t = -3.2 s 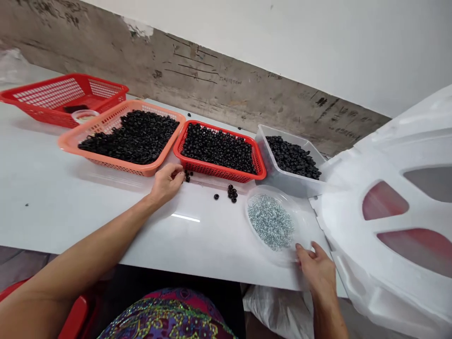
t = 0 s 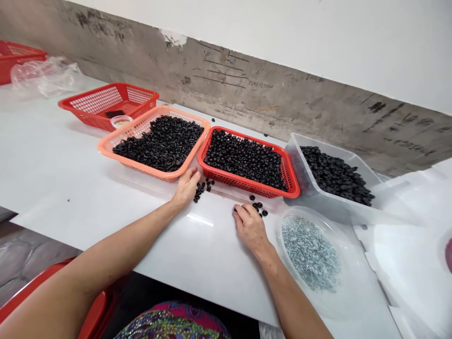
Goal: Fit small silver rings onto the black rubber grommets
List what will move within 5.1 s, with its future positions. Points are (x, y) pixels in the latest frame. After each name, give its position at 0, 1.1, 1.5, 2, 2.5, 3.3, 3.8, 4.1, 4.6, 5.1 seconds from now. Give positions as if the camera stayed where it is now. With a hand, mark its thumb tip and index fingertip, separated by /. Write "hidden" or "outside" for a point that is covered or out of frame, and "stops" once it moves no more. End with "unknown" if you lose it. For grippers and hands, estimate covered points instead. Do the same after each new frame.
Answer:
black rubber grommet: (235, 209) (227, 219) (213, 196) (215, 197) (216, 198) (217, 199) (218, 204) (224, 216) (222, 230) (222, 235)
right hand: (236, 211)/(232, 207) (230, 215)/(226, 220) (225, 216)/(222, 215) (224, 198)/(223, 196) (223, 196)/(223, 197) (225, 200)/(218, 199) (220, 204)/(221, 201) (226, 199)/(224, 197) (221, 202)/(217, 201) (218, 200)/(216, 198)

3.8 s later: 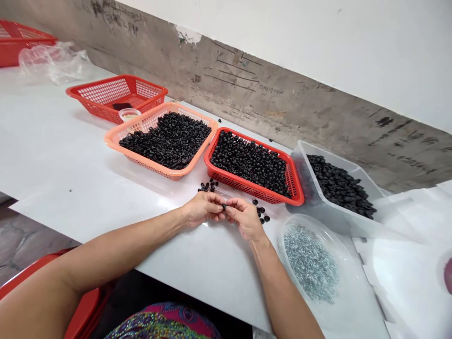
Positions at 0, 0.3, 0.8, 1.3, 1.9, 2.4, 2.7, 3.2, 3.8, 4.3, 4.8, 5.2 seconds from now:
black rubber grommet: (224, 207) (230, 220) (227, 234) (226, 239) (226, 241) (227, 219) (226, 213) (227, 214) (227, 215) (225, 214) (228, 221) (226, 221)
black rubber grommet: hidden hidden hidden hidden hidden (237, 209) (237, 215) (232, 214) (230, 217) (229, 218) (231, 222) (228, 223)
left hand: (228, 209)/(226, 204) (230, 222)/(235, 217) (228, 240)/(232, 232) (227, 247)/(232, 241) (226, 248)/(232, 240) (228, 222)/(231, 217) (228, 216)/(229, 210) (230, 219)/(230, 214) (229, 219)/(231, 217) (224, 219)/(230, 217) (225, 223)/(230, 224) (222, 222)/(228, 225)
right hand: (226, 207)/(226, 204) (231, 202)/(229, 200) (225, 205)/(221, 204) (223, 203)/(221, 200) (212, 190)/(208, 190) (239, 209)/(237, 205) (240, 214)/(234, 209) (234, 216)/(232, 214) (233, 218)/(230, 216) (232, 221)/(232, 224) (234, 224)/(235, 224) (231, 225)/(230, 228)

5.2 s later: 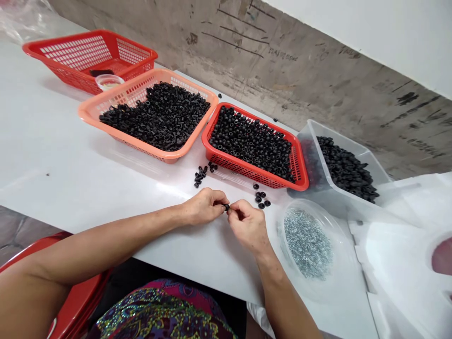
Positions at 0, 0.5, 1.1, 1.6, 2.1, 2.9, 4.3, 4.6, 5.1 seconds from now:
black rubber grommet: (229, 209) (229, 208) (232, 205) (236, 203) (232, 206) (230, 210) (236, 202) stops
left hand: (222, 208)/(228, 211) (222, 208)/(230, 210) (226, 205)/(231, 207) (229, 204)/(230, 200) (224, 206)/(228, 204) (222, 208)/(229, 212) (233, 203)/(230, 197) (229, 206)/(231, 200) (229, 205)/(230, 201)
right hand: (231, 212)/(231, 215) (231, 210)/(232, 212) (233, 206)/(235, 204) (236, 207)/(239, 204) (234, 209)/(235, 211) (232, 212)/(231, 215) (237, 205)/(239, 201) stops

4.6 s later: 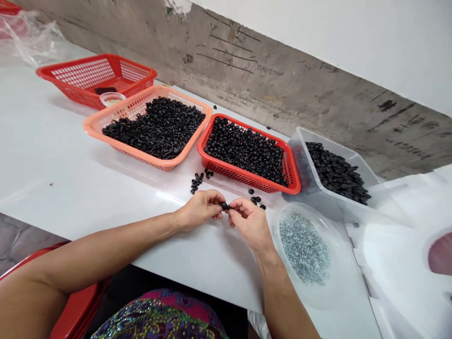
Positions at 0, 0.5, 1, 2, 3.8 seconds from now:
left hand: (224, 210)/(225, 204) (223, 209)/(224, 205) (221, 210)/(224, 208) (224, 213)/(228, 216) (144, 318)/(155, 312)
right hand: (230, 211)/(228, 208) (231, 209)/(230, 206) (230, 212)/(225, 215) (226, 216)/(221, 206) (218, 239)/(214, 223)

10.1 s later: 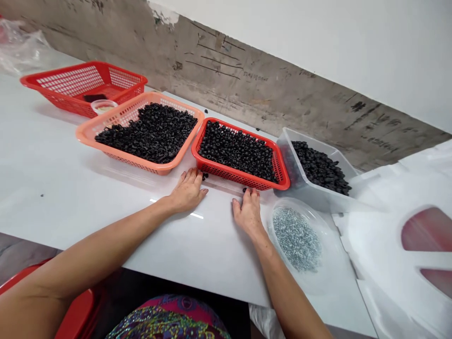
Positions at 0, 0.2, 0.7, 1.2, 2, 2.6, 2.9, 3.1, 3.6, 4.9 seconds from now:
black rubber grommet: hidden hidden hidden hidden hidden (238, 195) (217, 199) (214, 201) (216, 204) (207, 248)
left hand: (205, 190)/(202, 174) (209, 191)/(207, 175) (195, 169)/(199, 164) (195, 170)/(200, 167) (202, 181)/(206, 171) (208, 192)/(213, 182) (218, 201)/(218, 196) (216, 200)/(215, 199) (217, 203)/(217, 203) (205, 256)/(213, 252)
right hand: (235, 200)/(246, 189) (231, 199)/(239, 187) (252, 195)/(247, 185) (224, 190)/(217, 187) (249, 193)/(243, 191) (238, 196)/(235, 195) (220, 202)/(215, 197) (220, 203)/(211, 197) (217, 205)/(218, 204) (191, 193)/(189, 196)

